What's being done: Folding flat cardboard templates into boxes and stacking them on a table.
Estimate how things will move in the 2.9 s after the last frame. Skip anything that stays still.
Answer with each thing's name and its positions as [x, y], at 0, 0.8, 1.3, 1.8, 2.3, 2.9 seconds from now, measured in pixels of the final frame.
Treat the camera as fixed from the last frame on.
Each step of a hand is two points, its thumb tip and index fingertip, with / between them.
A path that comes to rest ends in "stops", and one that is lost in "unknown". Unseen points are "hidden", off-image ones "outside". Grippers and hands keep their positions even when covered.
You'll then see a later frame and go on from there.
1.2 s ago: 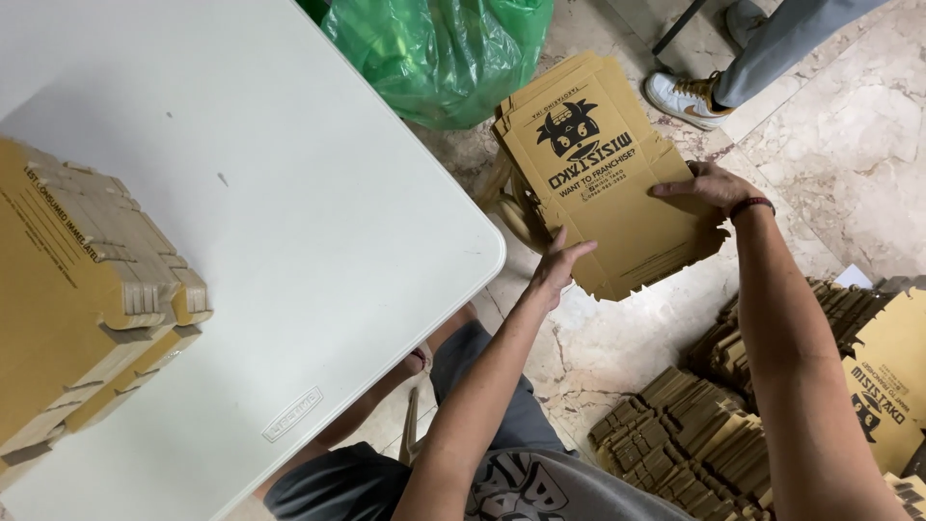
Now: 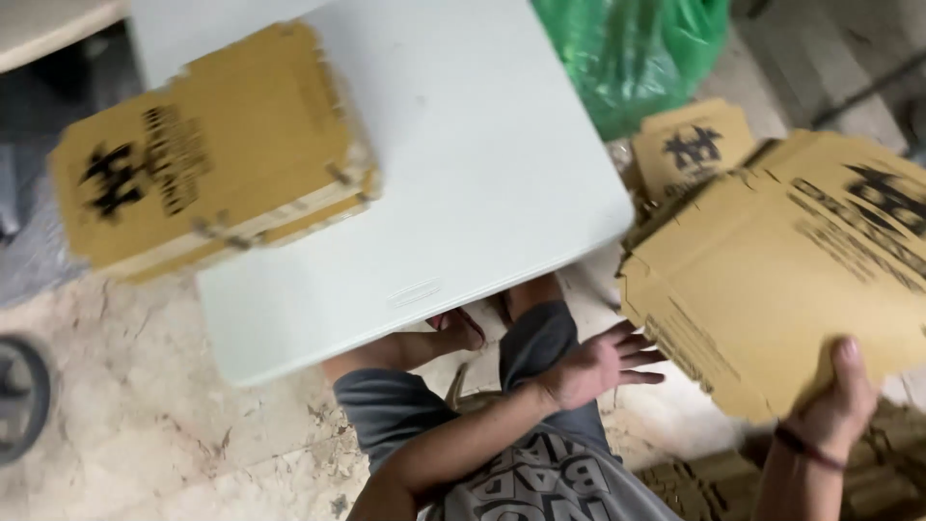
bundle of flat cardboard box templates: [789, 268] [494, 346] [447, 381] [314, 257] [339, 237] [309, 251]
left hand: [600, 351]/[649, 325] [398, 393]/[397, 369] [319, 423]/[319, 387] [181, 354]/[149, 310] [237, 313]/[194, 279] [210, 329]/[185, 300]
right hand: [843, 349]/[857, 327] [604, 387]/[577, 411] [575, 323]/[584, 330] [489, 225]/[492, 202] [491, 204]/[497, 138] [456, 205]/[486, 141]

